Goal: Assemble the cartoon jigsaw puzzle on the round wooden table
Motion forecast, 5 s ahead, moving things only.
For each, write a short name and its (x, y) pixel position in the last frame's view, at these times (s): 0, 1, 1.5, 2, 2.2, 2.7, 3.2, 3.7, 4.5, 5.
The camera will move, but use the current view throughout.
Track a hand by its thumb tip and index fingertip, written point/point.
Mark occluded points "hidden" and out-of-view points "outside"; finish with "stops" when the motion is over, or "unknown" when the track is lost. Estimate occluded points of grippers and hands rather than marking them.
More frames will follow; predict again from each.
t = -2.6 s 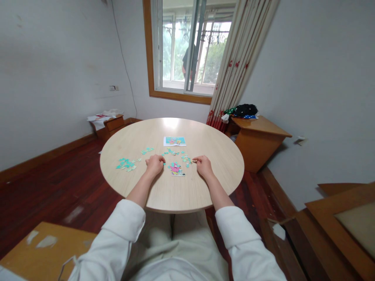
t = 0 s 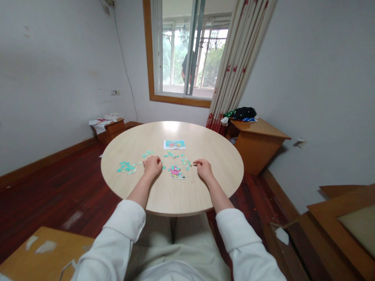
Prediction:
right hand: (199, 164)/(193, 164) (199, 163)/(193, 163) (187, 167)/(186, 164) (187, 168)/(186, 166) (187, 168)/(186, 166) (189, 167)/(188, 166) (192, 165)/(189, 165) stops

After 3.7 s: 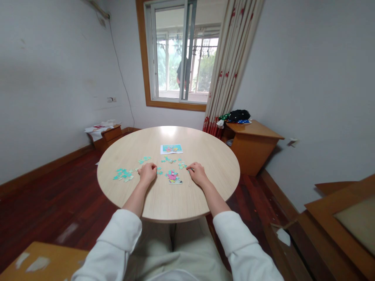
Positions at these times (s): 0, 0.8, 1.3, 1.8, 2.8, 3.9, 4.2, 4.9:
right hand: (189, 169)/(186, 170) (191, 170)/(186, 170) (191, 169)/(186, 170) (191, 170)/(186, 170) (184, 170)/(182, 166) (186, 168)/(184, 166) (187, 167)/(184, 164) (201, 167)/(194, 164)

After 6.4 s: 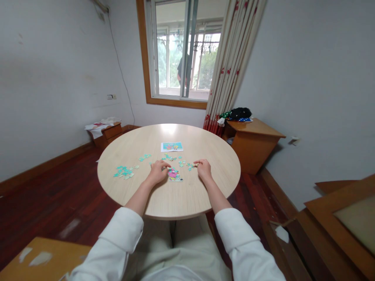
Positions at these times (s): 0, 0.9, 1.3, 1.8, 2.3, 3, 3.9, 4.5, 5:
teal cartoon jigsaw piece: hidden hidden hidden hidden hidden (173, 161) (175, 160) (177, 163) (183, 160)
left hand: (165, 169)/(171, 167) (158, 165)/(162, 164) (166, 163)/(170, 162) (170, 161)/(171, 165) (169, 162)/(173, 161) (172, 162)/(173, 162) (175, 164)/(173, 160) (172, 162)/(168, 161) (164, 157)/(161, 158)
right hand: (200, 165)/(194, 164) (200, 165)/(194, 164) (199, 166)/(193, 164) (199, 165)/(194, 165) (199, 165)/(193, 164) (199, 165)/(193, 164) (178, 160)/(175, 162) (178, 161)/(179, 163) (183, 160)/(184, 157)

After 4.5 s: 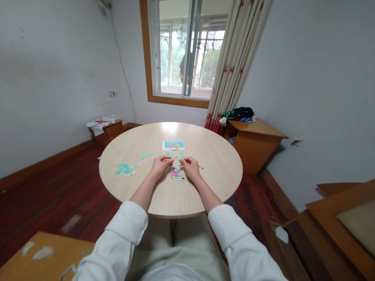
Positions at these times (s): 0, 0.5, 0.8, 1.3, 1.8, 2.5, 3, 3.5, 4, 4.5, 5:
left hand: (175, 160)/(171, 159) (166, 155)/(164, 156) (166, 155)/(163, 156) (167, 155)/(164, 155) (166, 156)/(164, 155) (164, 155)/(164, 155) (164, 153)/(168, 155) (159, 151)/(167, 154) stops
right hand: (181, 159)/(181, 162) (185, 158)/(186, 156) (185, 158)/(187, 155) (181, 161)/(183, 160) (180, 162)/(182, 162) (183, 162)/(183, 159) (183, 167)/(180, 167) stops

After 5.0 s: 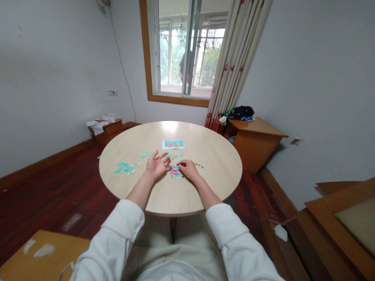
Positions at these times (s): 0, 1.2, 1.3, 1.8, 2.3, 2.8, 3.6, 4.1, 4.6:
left hand: (158, 151)/(166, 153) (153, 152)/(155, 154) (153, 152)/(154, 154) (165, 158)/(167, 162) (150, 153)/(150, 155) (146, 153)/(146, 157) stops
right hand: (180, 167)/(176, 166) (194, 155)/(194, 155) (195, 154)/(195, 155) (195, 155)/(196, 155) (197, 154)/(198, 155) (198, 154)/(200, 155) (202, 155)/(203, 156) (202, 156)/(201, 156) (208, 156)/(207, 157)

